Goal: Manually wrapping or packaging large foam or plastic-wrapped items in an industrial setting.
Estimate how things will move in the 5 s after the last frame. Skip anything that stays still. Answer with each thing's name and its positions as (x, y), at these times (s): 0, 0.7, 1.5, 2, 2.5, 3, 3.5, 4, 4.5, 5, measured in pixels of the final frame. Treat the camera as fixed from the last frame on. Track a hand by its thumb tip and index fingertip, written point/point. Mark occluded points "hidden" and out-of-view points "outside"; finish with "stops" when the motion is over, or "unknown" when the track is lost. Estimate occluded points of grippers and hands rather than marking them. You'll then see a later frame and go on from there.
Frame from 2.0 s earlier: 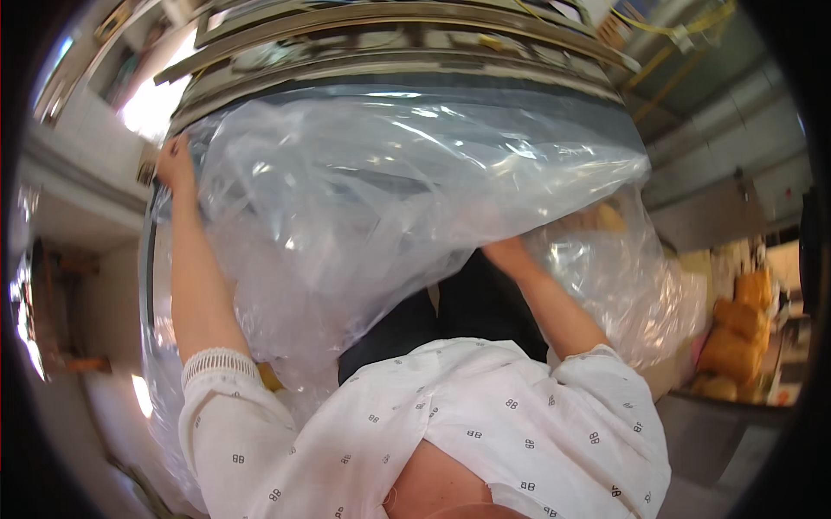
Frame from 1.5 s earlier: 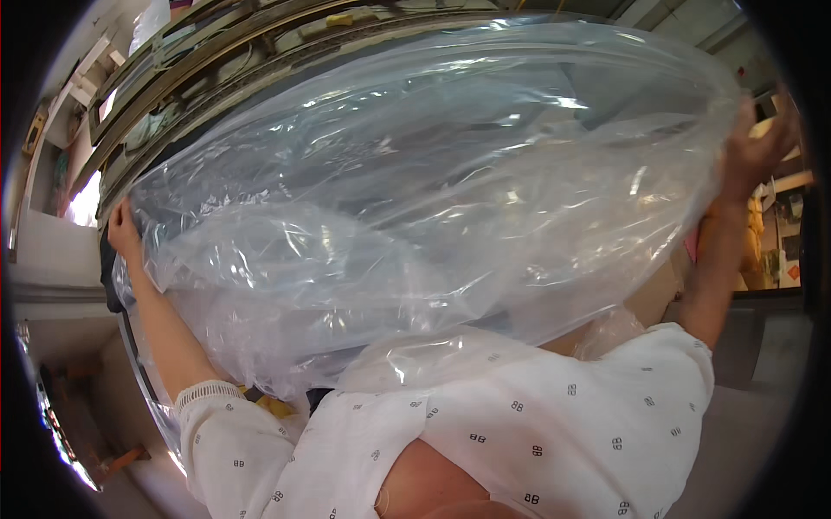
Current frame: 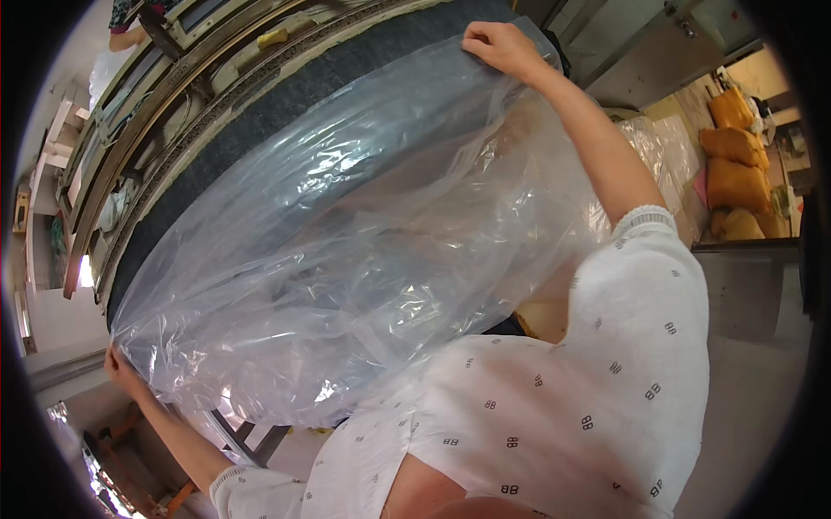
large clear plastic bag: (351, 247) (314, 251) (321, 210) (328, 195) (327, 220) (384, 212) (380, 202) (346, 235) (318, 288) (330, 290)
left hand: (112, 350)/(109, 347) (93, 408)/(89, 397) (96, 282)/(98, 283) (95, 305)/(98, 300) (73, 351)/(74, 348) (341, 73)/(317, 45) (147, 292)/(151, 294) (118, 319)/(119, 318) (102, 303)/(105, 309) (110, 295)/(111, 296)
right hand: (467, 51)/(472, 51) outside outside outside outside/(516, 10) (500, 20)/(492, 33) (489, 47)/(490, 29) (494, 14)/outside (428, 293)/(428, 306) (574, 316)/(540, 294)

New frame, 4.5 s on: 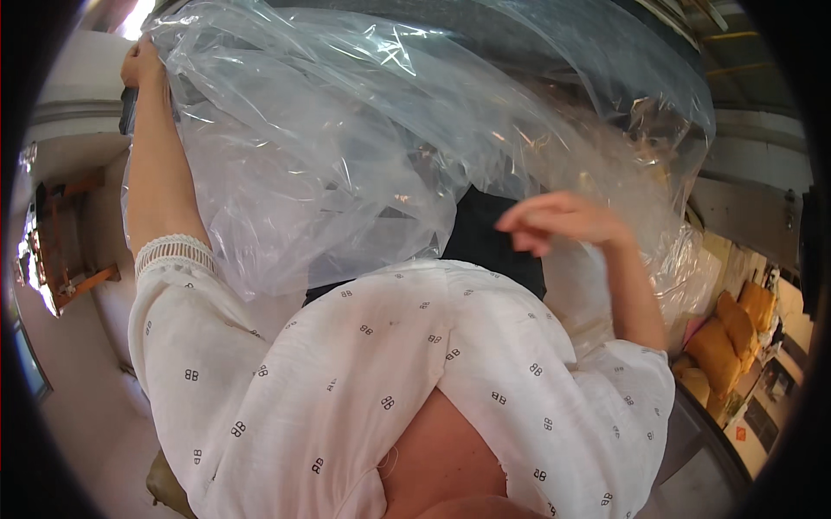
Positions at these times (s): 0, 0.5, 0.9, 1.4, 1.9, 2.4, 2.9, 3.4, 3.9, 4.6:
large clear plastic bag: (377, 143) (453, 147) (462, 142) (442, 120) (481, 104) (465, 109) (468, 110) (421, 84) (437, 70) (439, 68)
left hand: (149, 32)/(147, 42) (166, 26)/(164, 30) (177, 35)/(177, 34) (170, 39)/(170, 41) (165, 49)/(164, 48) (86, 138)/(92, 129) (100, 176)/(98, 168) (170, 17)/(169, 20) outside/(176, 8) (171, 9)/(173, 14)
right hand: (529, 219)/(511, 230) (658, 328)/(646, 293) (608, 236)/(637, 196) (715, 158)/(703, 170) (659, 90)/(667, 70) (656, 81)/(662, 66) (677, 50)/(674, 51) (677, 24)/(677, 26) (680, 23)/(692, 34) (694, 28)/(693, 35)

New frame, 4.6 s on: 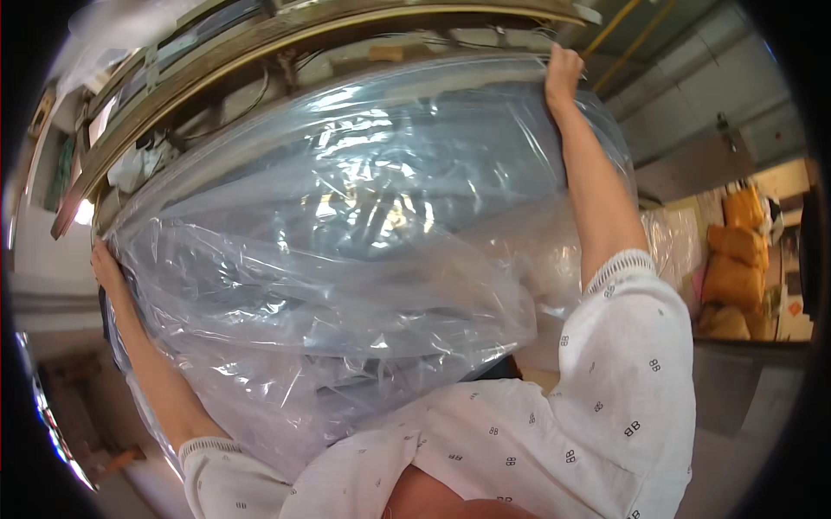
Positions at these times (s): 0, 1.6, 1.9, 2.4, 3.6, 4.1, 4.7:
large clear plastic bag: (351, 253) (468, 318) (489, 306) (490, 302) (422, 298) (416, 249) (327, 323)
left hand: (110, 228)/(113, 230) (514, 168)/(533, 153) (519, 176)/(536, 166) (513, 180)/(526, 166) (82, 303)/(81, 304) (105, 322)/(105, 329) (103, 306)/(111, 313)
right hand: (562, 53)/(564, 60) (523, 226)/(520, 177) (556, 231)/(529, 178) (551, 237)/(532, 191) (651, 193)/(652, 192) (588, 112)/(595, 96) (547, 121)/(538, 132)

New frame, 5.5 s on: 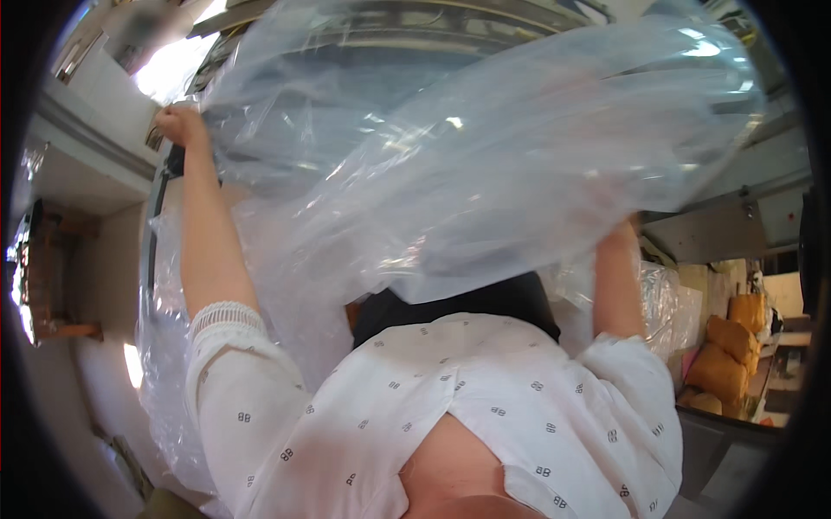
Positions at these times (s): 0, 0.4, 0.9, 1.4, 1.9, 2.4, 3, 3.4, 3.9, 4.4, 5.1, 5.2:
large clear plastic bag: (428, 175) (479, 174) (558, 214) (515, 189) (515, 187) (495, 185) (481, 208) (475, 203) (475, 174) (445, 198) (450, 190) (442, 164)
left hand: (171, 105)/(169, 110) (161, 111)/(162, 114) (171, 100)/(168, 103) (112, 188)/(116, 188) (156, 185)/(153, 189) (166, 225)/(166, 228) (148, 281)/(151, 280) (103, 323)/(101, 318) (123, 154)/(119, 158) (92, 191)/(94, 190) (79, 257)/(79, 247) (73, 206)/(73, 200)
right hand: (620, 121)/(617, 97) (751, 139)/(745, 136) (771, 218)/(769, 211) (655, 180)/(665, 156) (683, 150)/(680, 145) (643, 113)/(640, 114) (600, 103)/(606, 103) (640, 89)/(640, 92) (664, 133)/(667, 133) (577, 129)/(573, 111) (583, 80)/(580, 73) (630, 62)/(624, 55)

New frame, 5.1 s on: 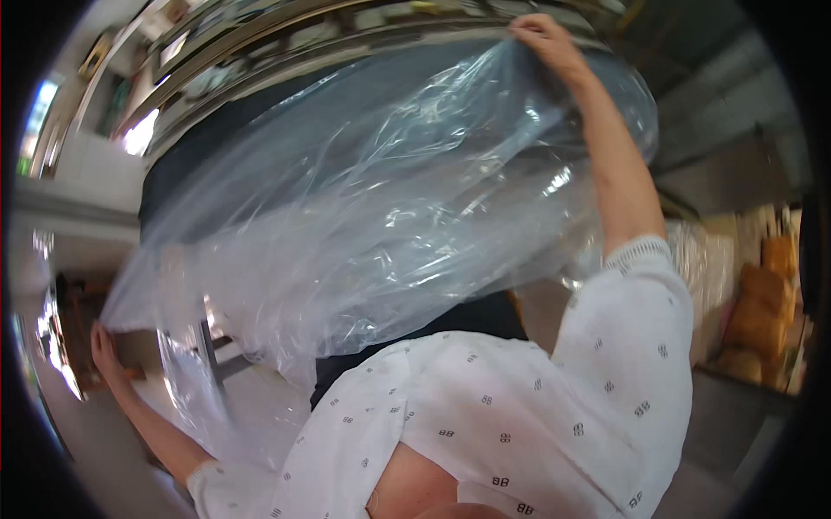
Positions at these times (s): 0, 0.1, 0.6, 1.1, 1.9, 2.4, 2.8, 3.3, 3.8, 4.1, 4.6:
large clear plastic bag: (370, 214) (334, 201) (342, 198) (359, 184) (335, 178) (271, 215) (334, 209) (436, 189) (477, 166) (483, 159) (457, 165)
left hand: (99, 330)/(97, 322) (83, 295)/(82, 289) (159, 150)/(161, 149) (163, 134)/(161, 140) (156, 154)/(156, 164) (116, 207)/(128, 201) (96, 278)/(99, 285) (210, 135)/(217, 130) (282, 117)/(279, 119) (283, 119)/(281, 117) (285, 122)/(281, 106)
right hand: (518, 34)/(514, 27) outside (604, 43)/(606, 43) (596, 35)/(607, 41) (614, 26)/(618, 37) (595, 81)/(602, 79) (502, 145)/(485, 113) (641, 104)/(642, 102) (609, 84)/(611, 84) (618, 75)/(614, 77) (588, 65)/(588, 67)

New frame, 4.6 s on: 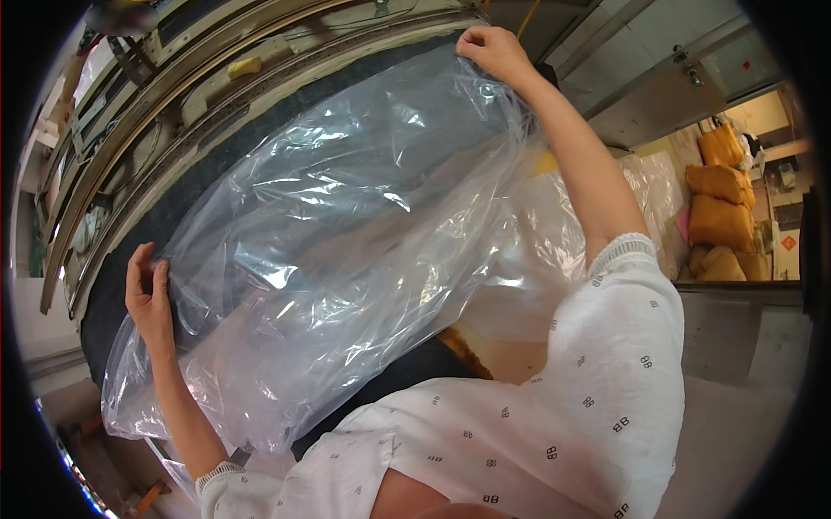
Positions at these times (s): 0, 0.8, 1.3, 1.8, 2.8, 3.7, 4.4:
large clear plastic bag: (331, 247) (284, 326) (267, 283) (263, 279) (245, 301) (279, 436) (243, 466)
left hand: (156, 265)/(146, 248) (138, 405)/(140, 400) (96, 262)/(97, 258) (101, 238)/(102, 251) (85, 349)/(95, 357) (283, 353)/(281, 344) (262, 436)/(256, 449)
right hand: (460, 53)/(461, 55) (380, 31)/(383, 37) (367, 33)/(371, 33) (367, 31)/(391, 23) (357, 76)/(376, 89) (340, 362)/(307, 357) (287, 455)/(250, 421)

